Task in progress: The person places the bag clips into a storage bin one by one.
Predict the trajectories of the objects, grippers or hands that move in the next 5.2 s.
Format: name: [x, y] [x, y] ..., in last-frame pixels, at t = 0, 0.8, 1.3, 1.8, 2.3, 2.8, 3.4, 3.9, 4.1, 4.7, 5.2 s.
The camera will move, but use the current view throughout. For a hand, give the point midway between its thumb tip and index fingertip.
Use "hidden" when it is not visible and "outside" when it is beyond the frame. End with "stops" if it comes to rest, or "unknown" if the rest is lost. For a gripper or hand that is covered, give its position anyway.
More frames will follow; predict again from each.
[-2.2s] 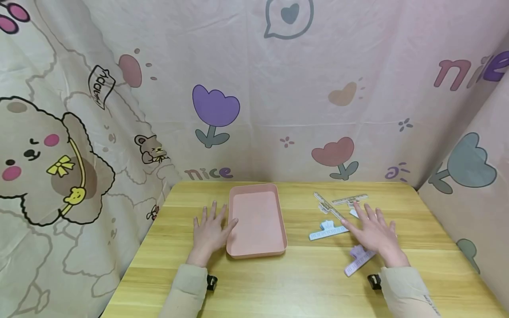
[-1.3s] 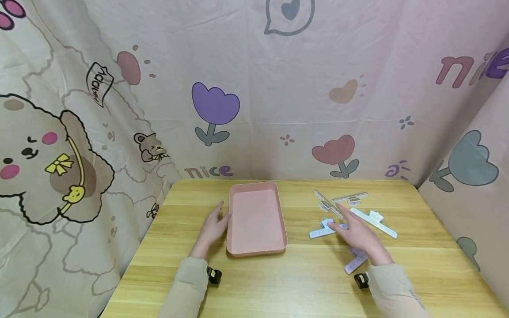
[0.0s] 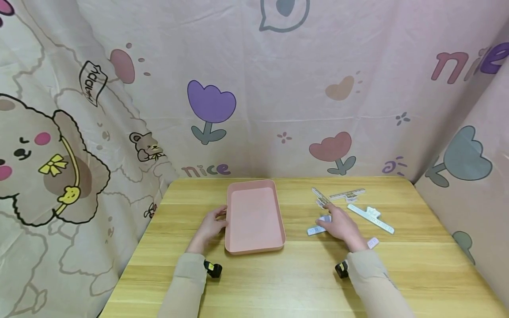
pink plastic tray: [254, 216] [256, 219] [256, 220] [256, 220] [256, 220] [257, 220] [261, 222] [268, 227] stops
blue bag clip: [323, 227] [323, 227] [322, 228] [322, 227] [322, 227] [321, 219] [305, 209] [291, 212] [286, 211] stops
left hand: [222, 215] [224, 217] [225, 217] [224, 217] [224, 218] [224, 217] [229, 218] [235, 224] stops
right hand: [317, 214] [320, 217] [320, 219] [320, 219] [320, 219] [320, 210] [302, 202] [286, 204] [280, 205] [276, 209] [291, 204]

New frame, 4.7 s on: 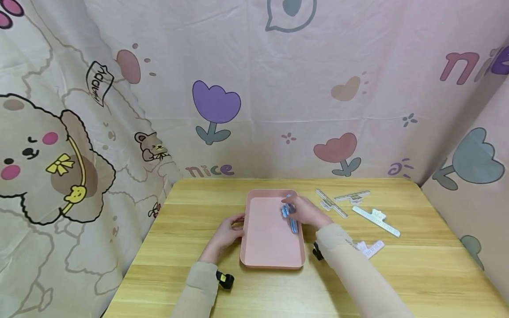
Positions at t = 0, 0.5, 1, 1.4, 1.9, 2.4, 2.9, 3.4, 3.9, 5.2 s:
purple bag clip: [367, 252] [367, 252] [367, 252] [367, 252] [363, 255] [361, 255] [361, 254] [360, 254] [361, 253] [337, 228]
right hand: [280, 210] [296, 205] [333, 212] [358, 227] [362, 243] [359, 246] [358, 247] [357, 247] [357, 247] [335, 222]

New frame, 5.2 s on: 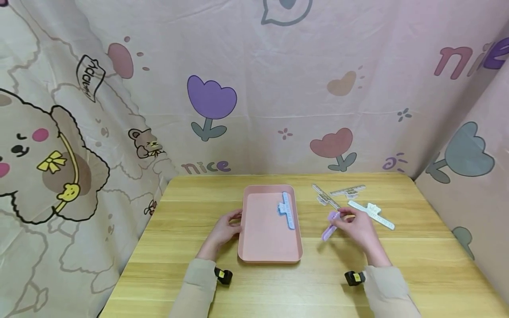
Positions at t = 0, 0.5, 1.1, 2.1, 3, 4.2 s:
purple bag clip: [334, 223] [311, 221] [285, 231] [283, 238] stops
right hand: [331, 217] [308, 214] [280, 228] [282, 231] [318, 207] [320, 205]

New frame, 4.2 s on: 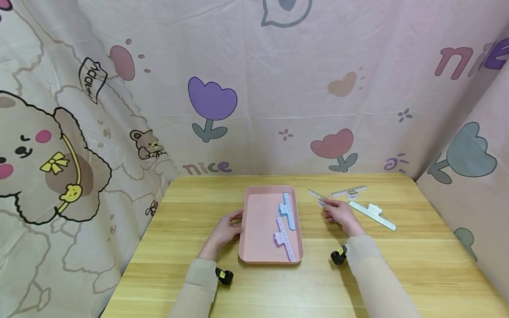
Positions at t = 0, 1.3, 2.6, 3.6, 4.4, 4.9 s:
clear bag clip: [324, 200] [328, 204] [329, 205] [331, 210] [324, 209] [303, 205]
right hand: [321, 205] [329, 207] [330, 208] [334, 212] [327, 209] [305, 203]

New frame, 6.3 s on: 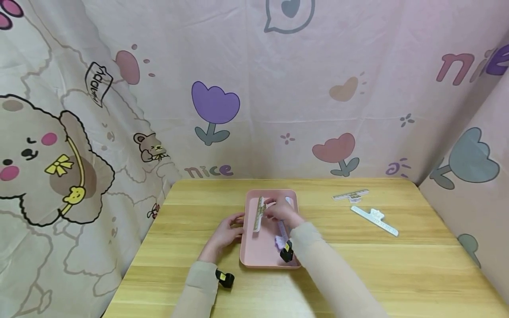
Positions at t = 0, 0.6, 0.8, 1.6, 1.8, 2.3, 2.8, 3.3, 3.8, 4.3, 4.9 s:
clear bag clip: [352, 196] [352, 196] [352, 196] [352, 196] [352, 196] [352, 196] [352, 196] [352, 196] [346, 196] [338, 197] [338, 198]
right hand: [259, 211] [253, 214] [254, 213] [282, 204] [295, 204] [328, 202] [353, 196] [356, 196] [348, 198] [339, 199] [338, 200]

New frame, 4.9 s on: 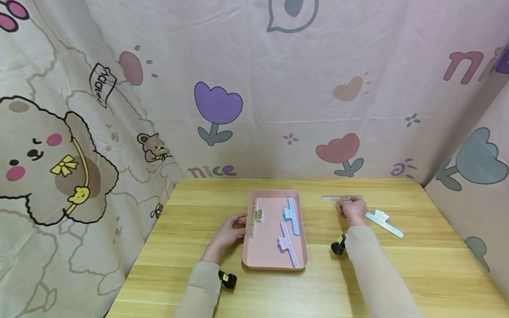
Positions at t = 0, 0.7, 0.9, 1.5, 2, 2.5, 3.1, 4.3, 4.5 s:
clear bag clip: [342, 199] [341, 199] [336, 200] [333, 204] [332, 206] [326, 203] [312, 202] [278, 214] [272, 216]
right hand: [342, 201] [340, 202] [337, 202] [335, 206] [334, 206] [328, 203] [314, 202] [278, 214] [272, 215]

